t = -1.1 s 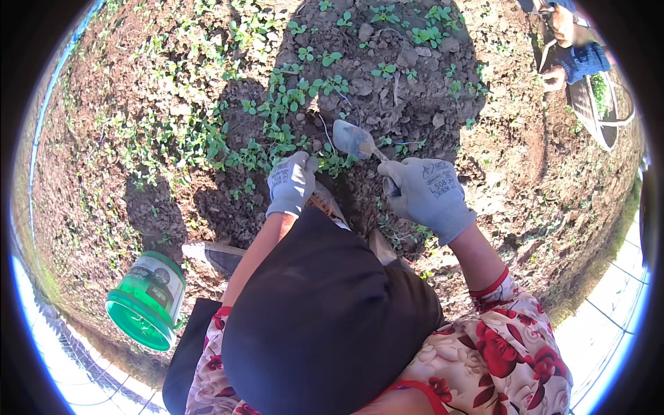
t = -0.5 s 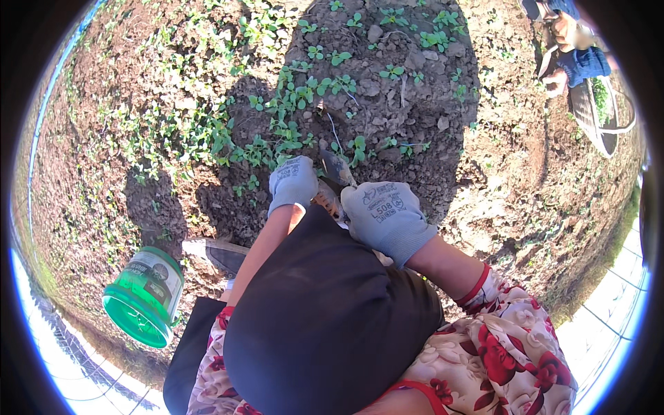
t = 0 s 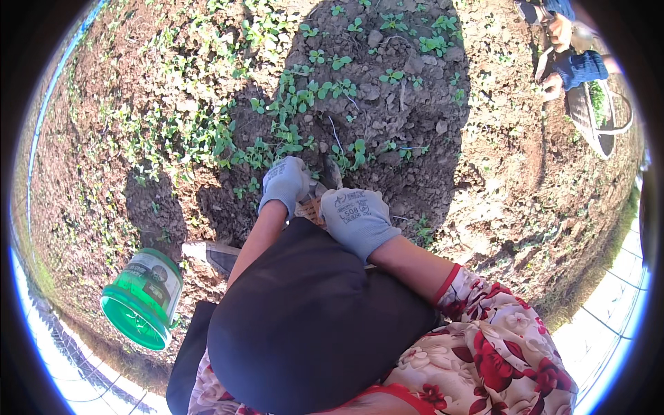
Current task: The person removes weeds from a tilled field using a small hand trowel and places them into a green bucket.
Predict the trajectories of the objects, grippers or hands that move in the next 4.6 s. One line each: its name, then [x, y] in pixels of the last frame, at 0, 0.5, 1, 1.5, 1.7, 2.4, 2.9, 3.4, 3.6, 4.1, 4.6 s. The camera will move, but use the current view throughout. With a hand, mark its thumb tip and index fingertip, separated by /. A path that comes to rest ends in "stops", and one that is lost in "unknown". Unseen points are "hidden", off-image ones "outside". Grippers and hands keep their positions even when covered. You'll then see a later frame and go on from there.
small metal hand trowel: [332, 176] [338, 189] [321, 191] [340, 189] [339, 190] [343, 186] [355, 189] [386, 188] [386, 189] [345, 166] [330, 170]
small bunch of leafy green weeds: hidden hidden hidden hidden hidden hidden [285, 165] [273, 146] [268, 138] [256, 118] [263, 126]
left hand: [305, 176]/[301, 175] [290, 171]/[286, 172] [308, 172]/[293, 172] [278, 172]/[274, 180] [294, 173]/[277, 176] [309, 172]/[292, 175] [294, 174]/[287, 177] [334, 152]/[340, 144] [342, 147]/[343, 142] [271, 142]/[259, 136] [272, 146]/[270, 150]
right hand: [331, 212]/[336, 208] [341, 194]/[340, 187] [331, 197]/[330, 190] [336, 194]/[337, 192] [333, 194]/[338, 194] [340, 217]/[349, 209] [367, 232]/[374, 224] [392, 234]/[397, 222] [398, 234]/[401, 224] [368, 212]/[370, 200] [354, 213]/[355, 199]

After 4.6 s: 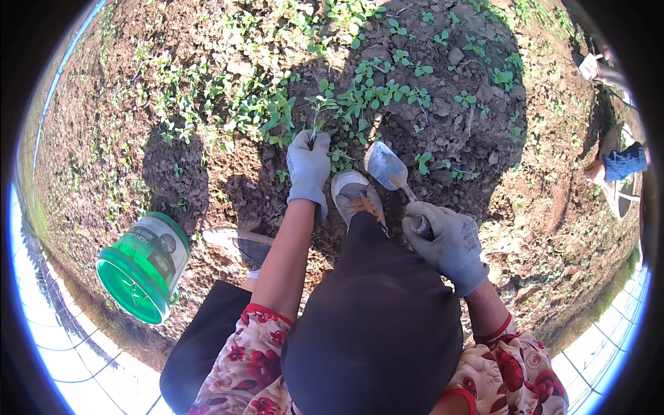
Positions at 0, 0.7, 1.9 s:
small metal hand trowel: [394, 176] [354, 153] hidden
small bunch of leafy green weeds: [319, 110] [301, 122] [307, 137]
left hand: [324, 133]/[320, 137] [317, 140]/[317, 144] [334, 159]/[324, 143]
right hand: [410, 225]/[414, 211] [359, 188]/[363, 181] [329, 181]/[334, 171]

